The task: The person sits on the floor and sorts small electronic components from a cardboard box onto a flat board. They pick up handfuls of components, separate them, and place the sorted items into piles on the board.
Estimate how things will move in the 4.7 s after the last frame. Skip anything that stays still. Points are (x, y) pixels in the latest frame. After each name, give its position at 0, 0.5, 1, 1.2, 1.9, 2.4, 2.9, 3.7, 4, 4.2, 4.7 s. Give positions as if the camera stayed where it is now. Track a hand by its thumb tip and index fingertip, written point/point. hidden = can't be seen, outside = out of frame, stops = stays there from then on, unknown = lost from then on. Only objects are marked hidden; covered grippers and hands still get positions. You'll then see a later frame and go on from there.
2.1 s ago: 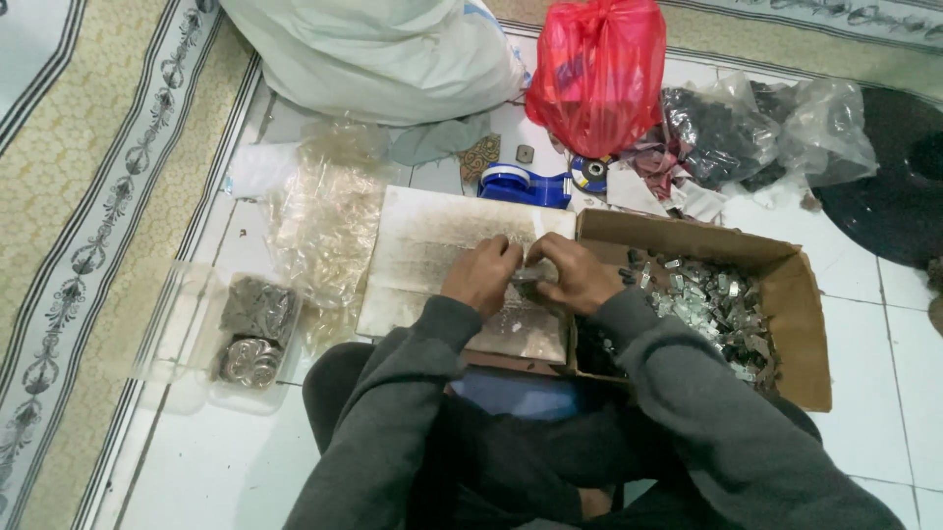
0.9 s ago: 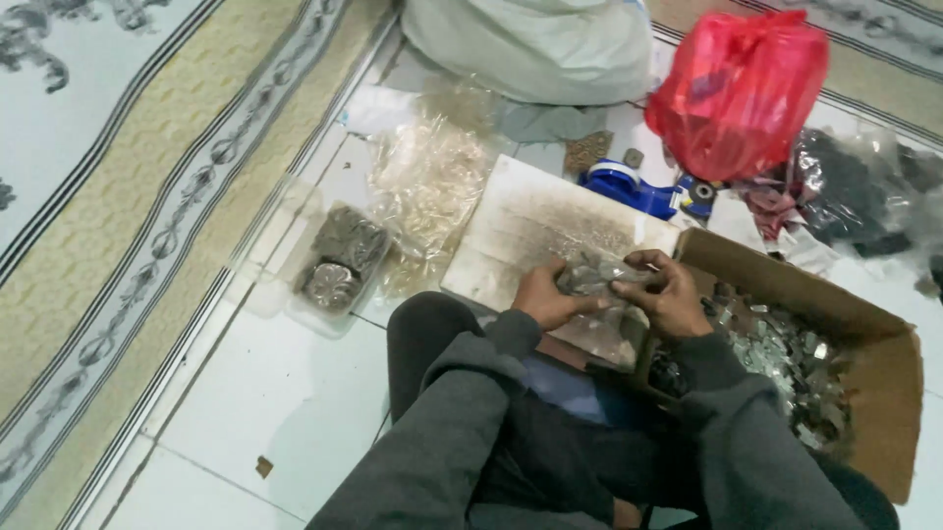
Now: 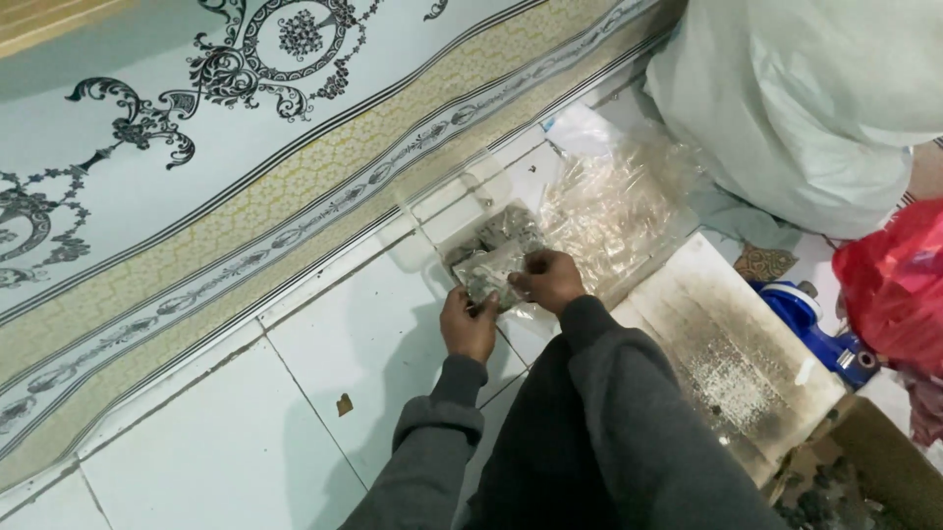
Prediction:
small clear bag of metal parts: (492, 274) (483, 260) (495, 263) (490, 267) (513, 246) (500, 257) (500, 257) hidden hidden hidden hidden
left hand: (495, 288)/(473, 282) (473, 283)/(447, 265) (490, 276)/(485, 254) (483, 285)/(486, 253) (550, 257)/(533, 231) (751, 442)/(752, 433) outside/(787, 528) outside outside/(876, 528) outside outside
right hand: (516, 276)/(528, 260) (526, 260)/(520, 251) (517, 276)/(519, 271) (511, 280)/(512, 272) (622, 284)/(639, 266) (766, 449)/(769, 436) outside outside outside outside outside

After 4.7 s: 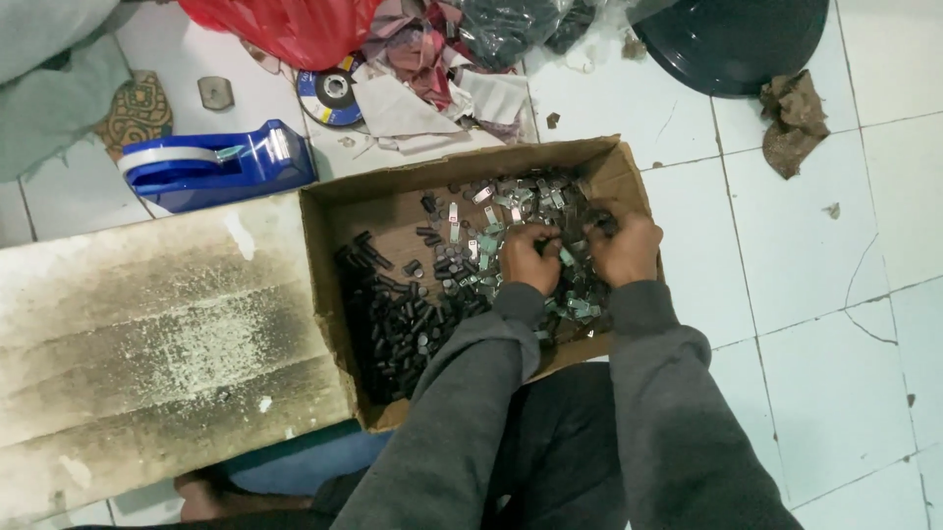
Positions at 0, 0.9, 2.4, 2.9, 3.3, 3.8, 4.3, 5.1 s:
handful of small silver metal plates: (567, 240) (562, 237) (557, 237) (555, 237) (568, 232) (574, 234) (581, 222) (261, 310)
left hand: (555, 241)/(555, 231) (536, 211)/(546, 206) (534, 218)/(532, 213) (532, 219)/(542, 216) (527, 213)/(542, 206) (543, 204)/(533, 218) (547, 186)/(548, 179) (184, 293)/(206, 280)
right hand: (588, 222)/(593, 203) (569, 235)/(584, 215) (573, 234)/(572, 222) (571, 238)/(576, 213) (591, 220)/(593, 208) (592, 222)/(600, 208) (608, 187)/(588, 190) (216, 303)/(220, 285)

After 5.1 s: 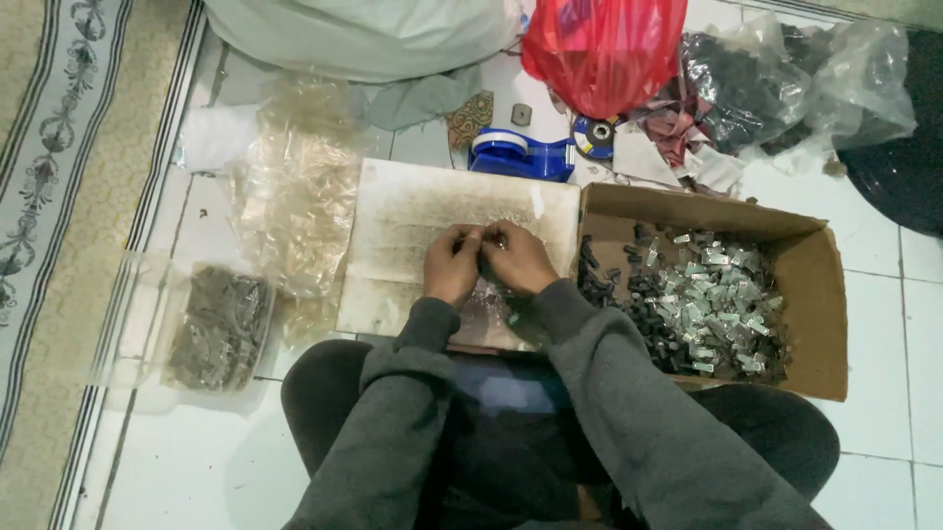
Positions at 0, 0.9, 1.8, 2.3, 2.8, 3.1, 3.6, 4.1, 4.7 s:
handful of small silver metal plates: (485, 268) (490, 257) (461, 249) (484, 236) (494, 246) stops
handful of small silver metal plates: hidden hidden hidden hidden hidden (707, 292) (711, 294) (723, 304) (717, 304)
left hand: (474, 229)/(482, 228) (469, 242)/(481, 222) (489, 243)/(450, 203) (508, 236)/(481, 189) (717, 314)/(699, 283) (710, 312)/(690, 279) (700, 299)/(696, 277) (706, 285)/(690, 286) (694, 274)/(716, 273)
right hand: (481, 246)/(480, 236) (488, 282)/(498, 234) (449, 272)/(452, 212) (496, 240)/(494, 205) (747, 289)/(763, 254) (713, 285)/(740, 252) (723, 291)/(733, 271) (750, 297)/(737, 282) (730, 294)/(729, 287)

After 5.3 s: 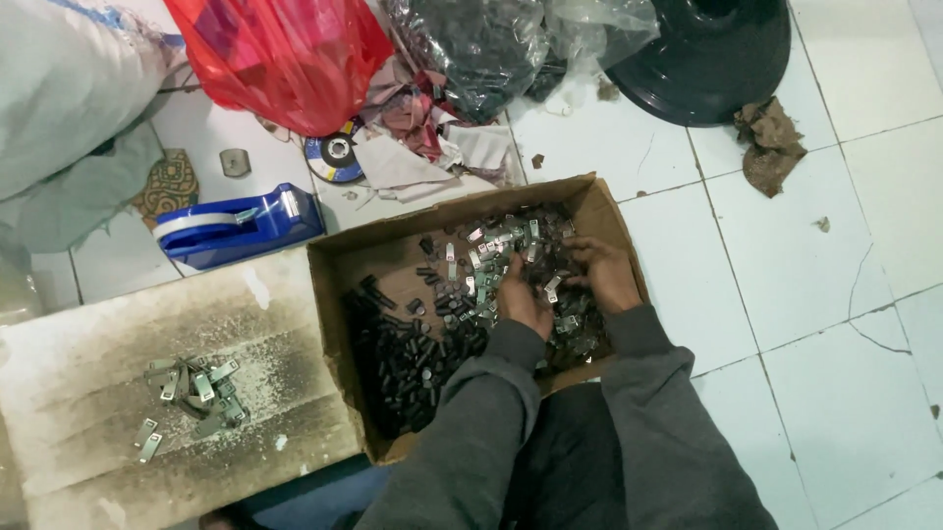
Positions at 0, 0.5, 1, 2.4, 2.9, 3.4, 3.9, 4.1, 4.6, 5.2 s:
handful of small silver metal plates: (554, 278) (560, 263) (564, 271) (507, 252) (279, 325) (232, 345) (232, 357) (234, 363) (224, 348) (193, 347)
left hand: (516, 255)/(529, 250) (515, 235)/(520, 243) (521, 248)/(528, 255) (466, 235)/(475, 229) (232, 318)/(246, 310) (194, 340)/(203, 322) (186, 325)/(199, 318) (212, 341)/(205, 322) (223, 352)/(180, 321) (243, 359)/(168, 327)
right hand: (579, 248)/(565, 236) (583, 238)/(599, 237) (573, 246)/(580, 253) (532, 217)/(517, 228) (298, 281)/(296, 295) (239, 319)/(237, 327) (217, 337)/(217, 332) (223, 342)/(207, 333) (283, 380)/(206, 315) (181, 367)/(168, 326)

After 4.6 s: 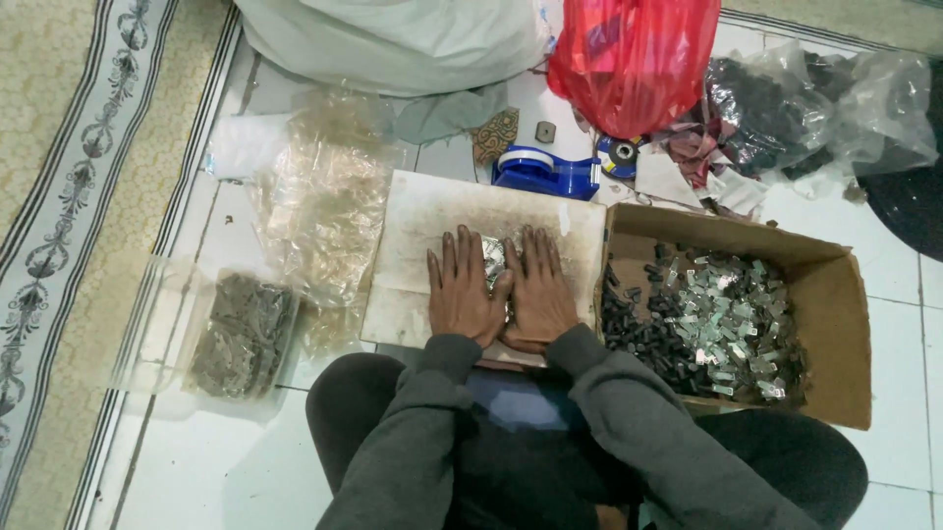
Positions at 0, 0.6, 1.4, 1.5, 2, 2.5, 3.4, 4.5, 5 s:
handful of small silver metal plates: hidden hidden hidden hidden hidden (709, 322) (720, 333) (729, 333) (743, 314)
left hand: (510, 271)/(477, 236) (516, 282)/(473, 237) (670, 318)/(648, 263) (711, 325)/(704, 284) (746, 354)/(718, 306) (742, 339)/(718, 293) (738, 305)/(733, 301) (743, 308)/(750, 308) (757, 300)/(758, 297)
right hand: (510, 315)/(505, 240) (473, 269)/(474, 236) (663, 260)/(666, 229) (730, 263)/(733, 244) (732, 304)/(775, 262) (745, 313)/(754, 297) (768, 307)/(756, 297) (768, 289)/(758, 301) (786, 281)/(782, 300)

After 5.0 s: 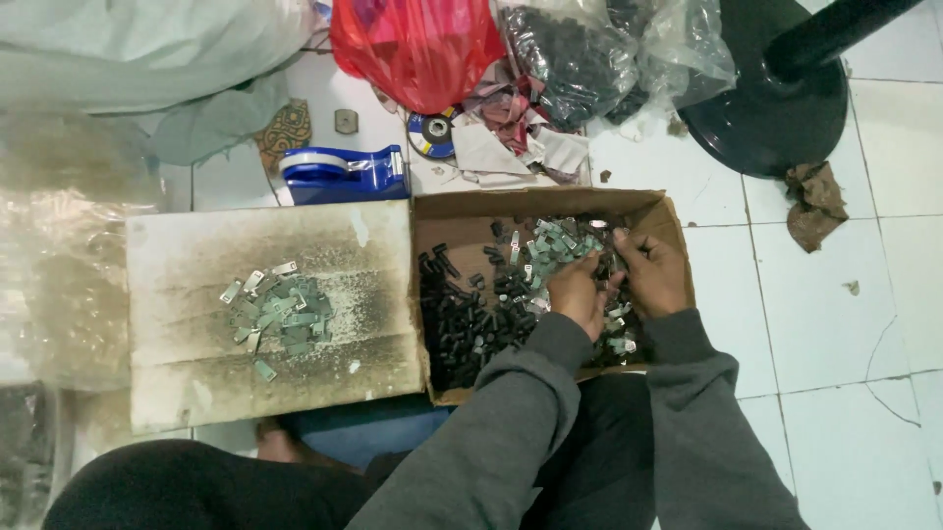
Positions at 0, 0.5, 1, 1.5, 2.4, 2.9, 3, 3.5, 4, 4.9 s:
handful of small silver metal plates: (609, 265) (459, 244) (345, 261) (359, 282) (321, 268) (307, 270) (284, 299) stops
left hand: (593, 259)/(599, 253) (410, 238)/(418, 240) (278, 259)/(287, 245) (253, 270)/(267, 241) (292, 283)/(271, 245) (299, 308)/(238, 246) (335, 307)/(276, 237) (594, 310)/(582, 290) (603, 301)/(575, 257) (594, 266)/(592, 262)
right hand: (616, 234)/(617, 254) (428, 225)/(433, 232) (316, 255)/(315, 258) (338, 281)/(324, 227) (285, 286)/(274, 250) (262, 313)/(255, 244) (320, 270)/(315, 221) (598, 262)/(617, 231) (602, 274)/(612, 255) (625, 284)/(612, 265)

